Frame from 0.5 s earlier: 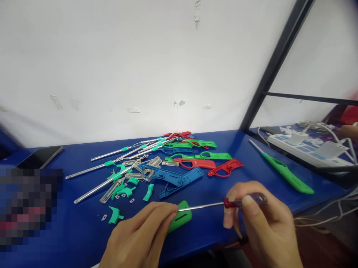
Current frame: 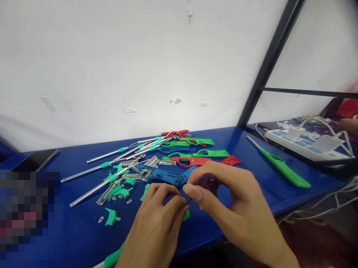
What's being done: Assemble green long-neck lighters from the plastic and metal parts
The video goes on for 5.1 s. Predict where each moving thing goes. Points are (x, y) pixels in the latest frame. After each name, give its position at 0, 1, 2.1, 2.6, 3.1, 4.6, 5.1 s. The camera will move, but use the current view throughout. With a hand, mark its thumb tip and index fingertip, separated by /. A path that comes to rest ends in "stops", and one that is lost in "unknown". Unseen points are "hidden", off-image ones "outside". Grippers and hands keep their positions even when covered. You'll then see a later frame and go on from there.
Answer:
screwdriver with dark red handle: (204, 186) (193, 179) (193, 177) (194, 180) (193, 181) (177, 201) (181, 199)
green long-neck lighter: (131, 244) (127, 245) (124, 243) (124, 245) (123, 245) (126, 241) (124, 241)
left hand: (181, 201)/(187, 207) (174, 201)/(185, 206) (176, 205)/(185, 213) (175, 208)/(183, 215) (175, 207)/(182, 212) (186, 223)/(186, 212) (182, 220)/(185, 213)
right hand: (182, 187)/(190, 197) (176, 180)/(182, 188) (178, 173)/(183, 183) (178, 178)/(185, 189) (177, 178)/(182, 189) (184, 194)/(171, 189) (186, 191)/(178, 188)

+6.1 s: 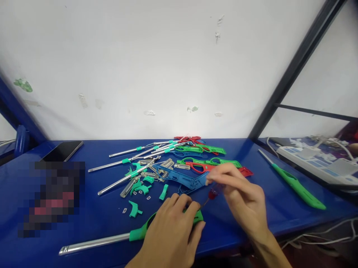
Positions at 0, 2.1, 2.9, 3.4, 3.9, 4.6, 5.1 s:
screwdriver with dark red handle: (213, 193) (215, 184) (216, 188) (216, 191) (219, 194) (221, 193) (215, 191)
green long-neck lighter: (144, 232) (146, 225) (146, 220) (143, 224) (144, 225) (147, 225) (147, 227)
left hand: (196, 219)/(200, 215) (190, 220)/(197, 207) (190, 214)/(195, 206) (192, 212)/(197, 205) (194, 208)/(198, 206) (195, 210)/(199, 201) (195, 210)/(199, 202)
right hand: (219, 189)/(210, 182) (221, 181)/(210, 179) (220, 190)/(208, 181) (215, 187)/(211, 182) (209, 190)/(209, 180) (216, 195)/(210, 182) (214, 188)/(211, 172)

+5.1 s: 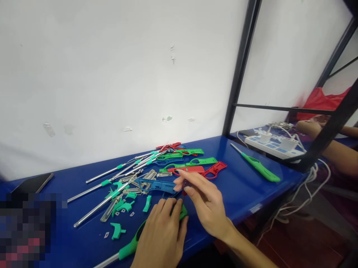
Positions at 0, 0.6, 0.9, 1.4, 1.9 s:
right hand: (186, 187)/(177, 174) (181, 193)/(178, 185) (185, 191)/(174, 183) (186, 191)/(177, 179) (187, 186)/(178, 175)

